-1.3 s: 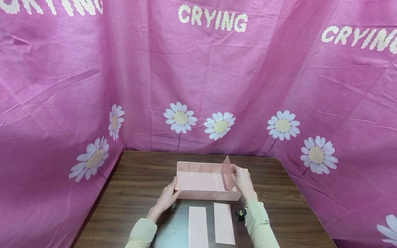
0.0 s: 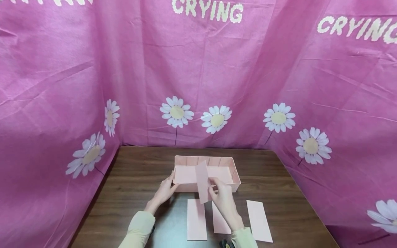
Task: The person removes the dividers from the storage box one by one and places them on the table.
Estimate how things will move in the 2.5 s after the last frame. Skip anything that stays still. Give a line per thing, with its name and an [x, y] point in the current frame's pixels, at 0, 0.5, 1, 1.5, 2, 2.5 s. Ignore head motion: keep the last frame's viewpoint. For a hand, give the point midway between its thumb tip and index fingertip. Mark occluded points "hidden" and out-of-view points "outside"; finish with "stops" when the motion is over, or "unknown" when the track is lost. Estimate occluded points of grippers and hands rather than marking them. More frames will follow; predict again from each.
pink plastic divider panel: [202, 181] [184, 209] [175, 217] [172, 218] [168, 222] [167, 223]
right hand: [213, 185] [195, 213] [185, 218] [179, 229] [176, 234] [177, 239]

